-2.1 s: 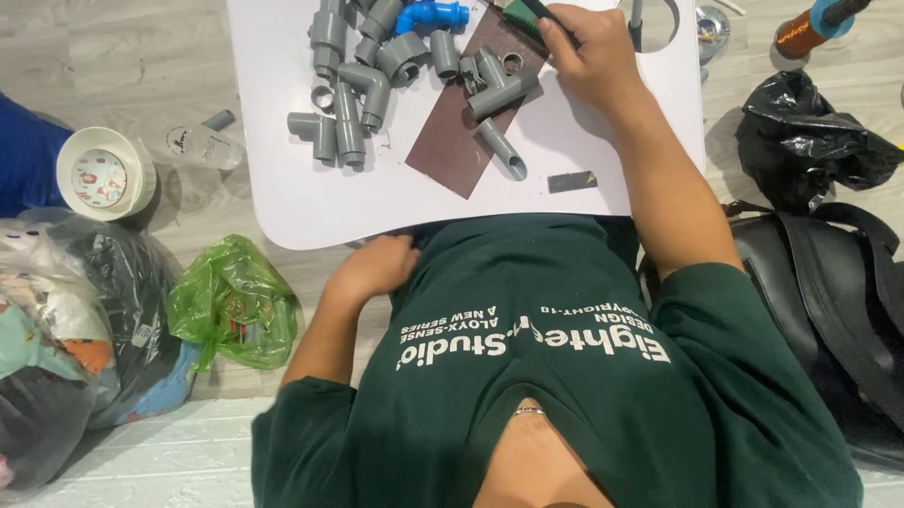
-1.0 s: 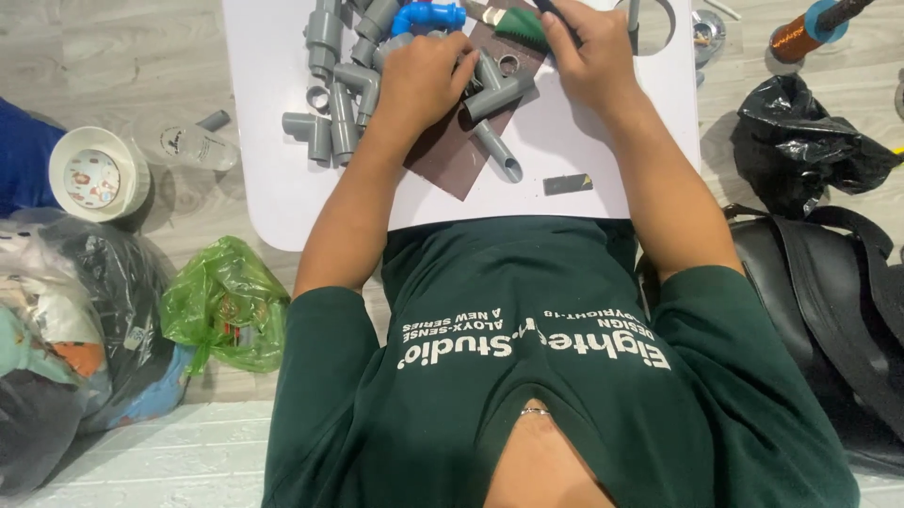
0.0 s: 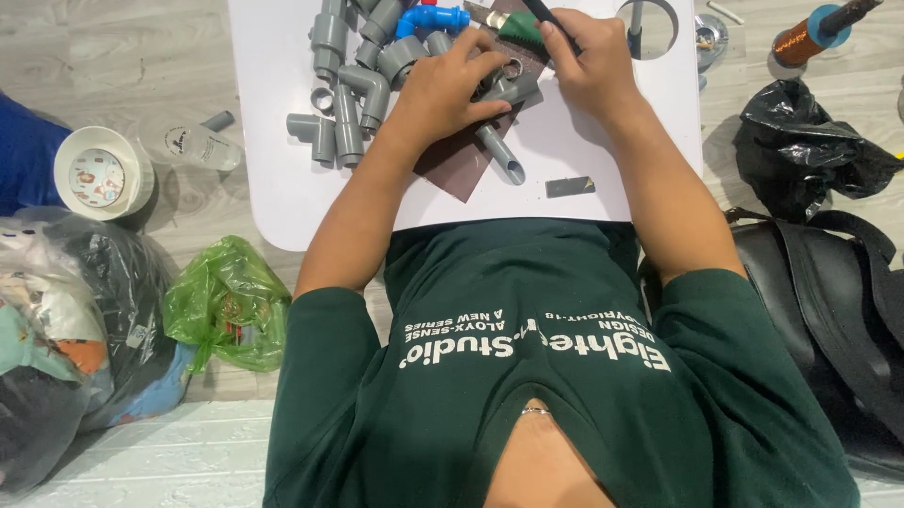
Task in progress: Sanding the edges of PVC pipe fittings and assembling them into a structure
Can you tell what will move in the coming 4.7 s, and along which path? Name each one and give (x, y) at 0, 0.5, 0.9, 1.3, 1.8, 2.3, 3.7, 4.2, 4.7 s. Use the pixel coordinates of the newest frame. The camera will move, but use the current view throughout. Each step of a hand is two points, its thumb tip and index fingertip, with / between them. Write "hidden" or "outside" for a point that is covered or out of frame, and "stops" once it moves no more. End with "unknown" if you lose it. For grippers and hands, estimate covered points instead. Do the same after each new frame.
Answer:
long black hacksaw blade: (537, 10) (537, 12) (537, 11) (544, 17) (542, 8) outside outside outside outside
left hand: (505, 106)/(502, 59) (457, 42)/(449, 31) (467, 60)/(437, 12) (445, 63)/(457, 17) (455, 39)/(455, 19) (463, 36)/(471, 19) (470, 37)/(467, 31) (474, 33)/(466, 36) (470, 36)/(470, 12)
right hand: (546, 24)/(547, 39) (545, 25)/(554, 42) (545, 26)/(542, 34) (546, 25)/(552, 40) (547, 18)/(553, 39) outside/(551, 3) outside/(543, 2) outside outside/(544, 3)

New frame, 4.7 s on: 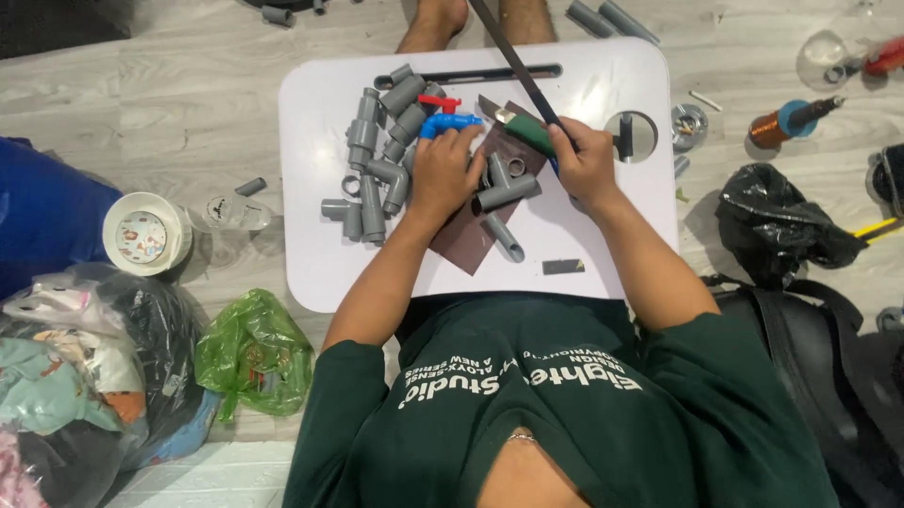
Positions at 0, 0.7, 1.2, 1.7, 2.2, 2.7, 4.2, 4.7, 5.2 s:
long black hacksaw blade: (511, 56) (510, 70) (501, 62) (511, 88) (539, 108) (552, 124) (574, 144) (556, 144) (538, 145)
gray PVC tee fitting: (504, 189) (504, 189) (504, 189) (504, 189) (504, 189) (504, 189) (504, 189) (512, 187) (474, 149)
left hand: (480, 149)/(481, 131) (475, 149)/(477, 127) (477, 154)/(479, 144) (480, 158)/(482, 151) (489, 157)/(479, 148) (485, 157)/(480, 149) (507, 202)/(508, 181) (516, 199)/(515, 175) (461, 143)/(470, 126)
right hand: (554, 125)/(542, 128) (550, 121)/(550, 141) (547, 119)/(545, 135) (549, 133)/(549, 151) (554, 130)/(549, 144) (554, 127)/(565, 146) (560, 134)/(565, 145) unknown

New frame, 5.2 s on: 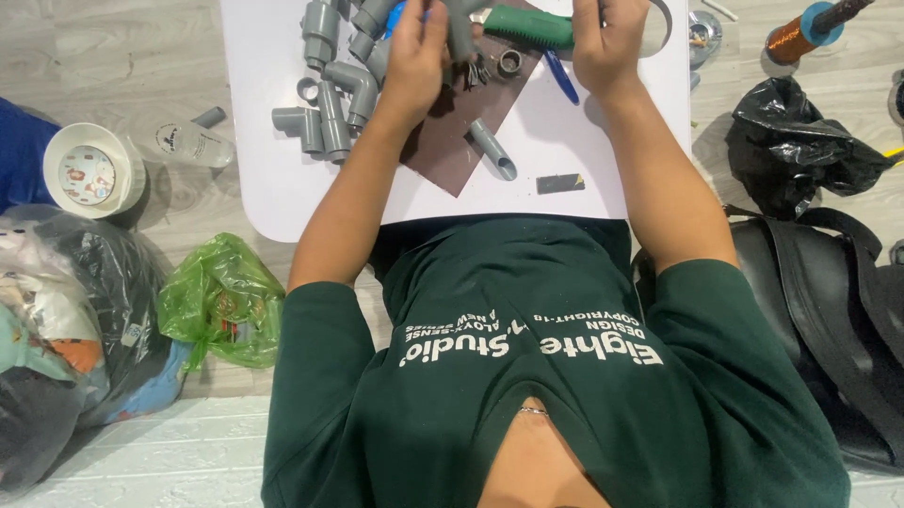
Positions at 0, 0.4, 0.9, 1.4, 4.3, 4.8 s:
long black hacksaw blade: (535, 12) (517, 13) (514, 11) (518, 11) hidden hidden
gray PVC tee fitting: (458, 25) (423, 14) (438, 16) (437, 11) (478, 31) (479, 31)
left hand: (440, 9)/outside outside outside outside (481, 41)/(487, 8) (480, 43)/(486, 6)

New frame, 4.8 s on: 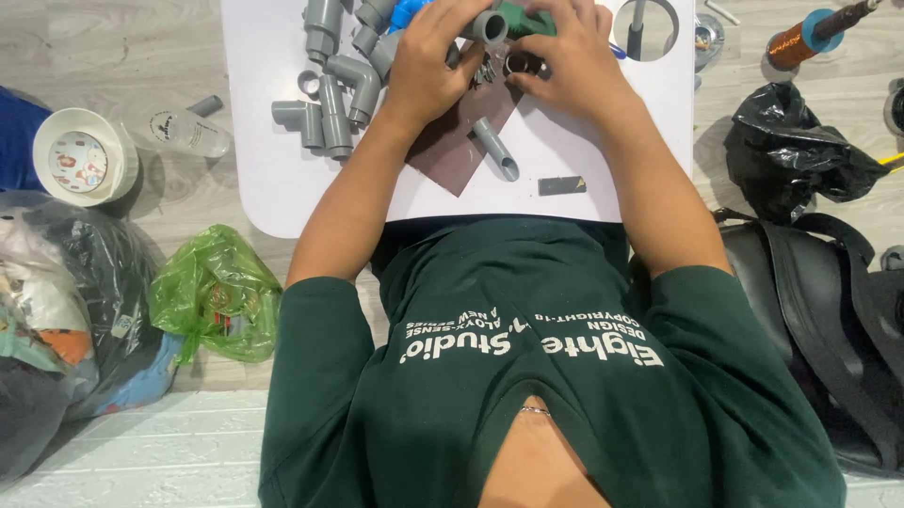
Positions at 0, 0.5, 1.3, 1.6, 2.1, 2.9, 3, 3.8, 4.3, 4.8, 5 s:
gray PVC tee fitting: (483, 25) (490, 25) (460, 14) (483, 24) (541, 23) (513, 52) (513, 52) (520, 55) (515, 59) (507, 64) (506, 61)
small gray PVC ring: (516, 63) (531, 27) (503, 66) stops
left hand: (484, 38)/(491, 1) (480, 41)/(491, 2) (479, 29)/outside (492, 47)/(478, 9) (490, 49)/(487, 36) (485, 76)/(478, 40) (485, 77)/(480, 39) (489, 77)/(489, 29) stops
right hand: (511, 77)/(515, 46) (525, 37)/(531, 6) (504, 65)/(514, 14) (500, 61)/(512, 18) (548, 38)/(553, 20) (507, 81)/(508, 48) (509, 81)/(508, 48) (518, 68)/(512, 29) (515, 81)/(506, 45) (512, 83)/(499, 43) (505, 81)/(501, 38)

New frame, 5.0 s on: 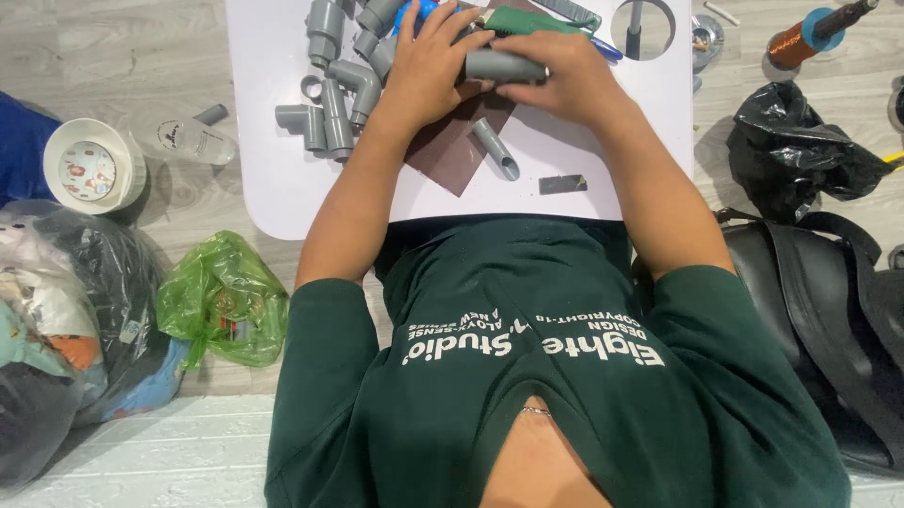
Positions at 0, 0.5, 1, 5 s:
gray PVC tee fitting: (504, 66) (585, 13) (545, 13) (449, 27)
left hand: (486, 85)/(489, 33) (487, 84)/(490, 32) (484, 81)/(489, 28) (434, 2)/outside
right hand: (504, 86)/(500, 44) outside outside (534, 32)/(550, 53)

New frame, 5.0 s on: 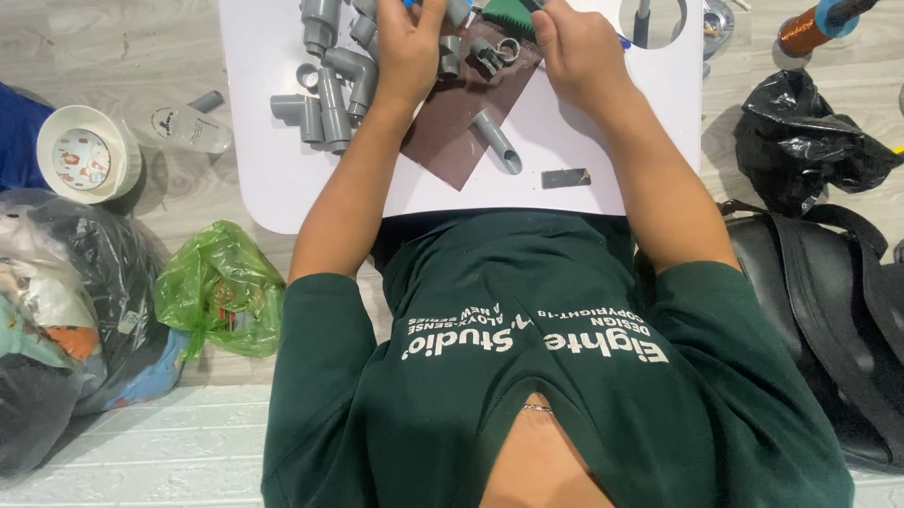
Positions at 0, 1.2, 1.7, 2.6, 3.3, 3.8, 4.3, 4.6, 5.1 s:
long black hacksaw blade: (533, 6) hidden hidden (541, 11) (548, 11) (550, 12) (543, 11) (553, 9) (545, 7)
gray PVC tee fitting: (452, 10) (471, 19) (476, 25) (470, 23) (444, 11) (454, 13) (466, 16) (447, 10) (452, 9)
left hand: outside outside (472, 2)/outside (472, 7)/outside outside unknown
right hand: (540, 16)/(556, 39) (539, 8)/(556, 34) (541, 6)/(554, 27) (533, 7)/(548, 32) (540, 7)/(557, 32) (538, 5)/(551, 27) (535, 4)/(541, 18) (539, 0)/(551, 21) (537, 4)/(541, 19)

